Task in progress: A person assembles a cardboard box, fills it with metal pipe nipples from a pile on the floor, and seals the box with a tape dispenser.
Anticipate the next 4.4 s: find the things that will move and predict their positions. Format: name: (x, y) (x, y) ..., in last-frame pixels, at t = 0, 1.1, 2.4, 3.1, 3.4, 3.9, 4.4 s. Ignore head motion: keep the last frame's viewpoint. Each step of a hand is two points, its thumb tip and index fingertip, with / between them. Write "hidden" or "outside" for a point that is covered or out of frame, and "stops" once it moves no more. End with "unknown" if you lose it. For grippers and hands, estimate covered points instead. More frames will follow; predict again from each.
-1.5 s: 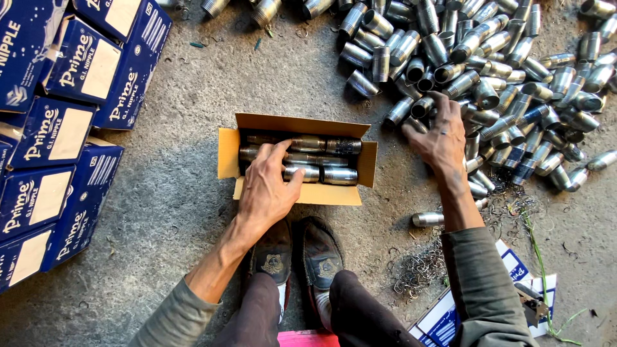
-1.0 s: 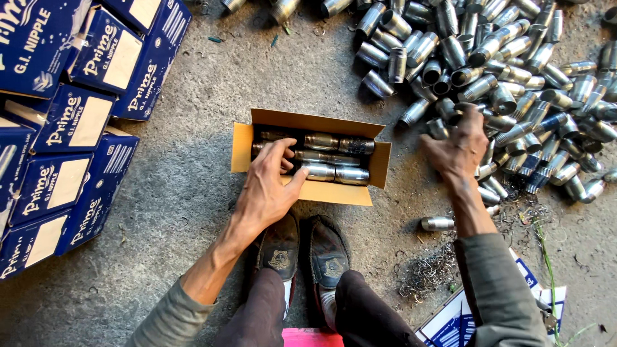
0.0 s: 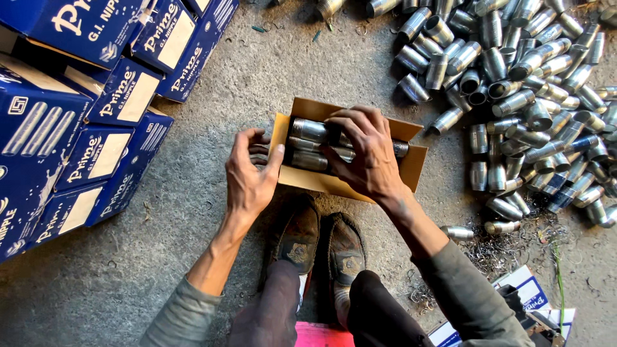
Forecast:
blue Prime cardboard box: (345, 152) (349, 148) (349, 157) (385, 141) (373, 134) (381, 139) (393, 139)
tape dispenser: (530, 319) (530, 319) (530, 319) (530, 319) (530, 319) (530, 319) outside
left hand: (276, 148)/(259, 134) (329, 114)/(299, 61) (309, 159)/(350, 117) (341, 150)/(390, 113) (377, 169)/(396, 141) (410, 164)/(400, 134) (410, 164)/(408, 139)
right hand: (328, 151)/(330, 125) (369, 181)/(414, 148) (344, 195)/(377, 144) (368, 173)/(409, 132) (367, 175)/(401, 148) (388, 178)/(403, 165) (548, 310)/(557, 307)

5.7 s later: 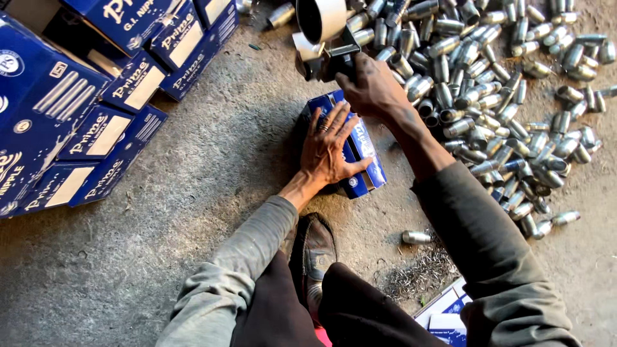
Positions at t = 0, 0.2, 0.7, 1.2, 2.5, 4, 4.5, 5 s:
blue Prime cardboard box: (347, 145) (345, 144) (332, 141) (347, 142) (353, 147) hidden outside outside
tape dispenser: (326, 40) (315, 55) (357, 114) (407, 231) hidden hidden hidden hidden
left hand: (372, 158)/(358, 115) (373, 160)/(358, 116) (349, 185)/(348, 167) (381, 172)/(386, 156) (348, 96)/(327, 109) unknown
right hand: (334, 74)/(350, 77) (345, 81)/(354, 89) (354, 172)/(366, 165) (388, 264)/(394, 260) (403, 250)/(404, 261) unknown

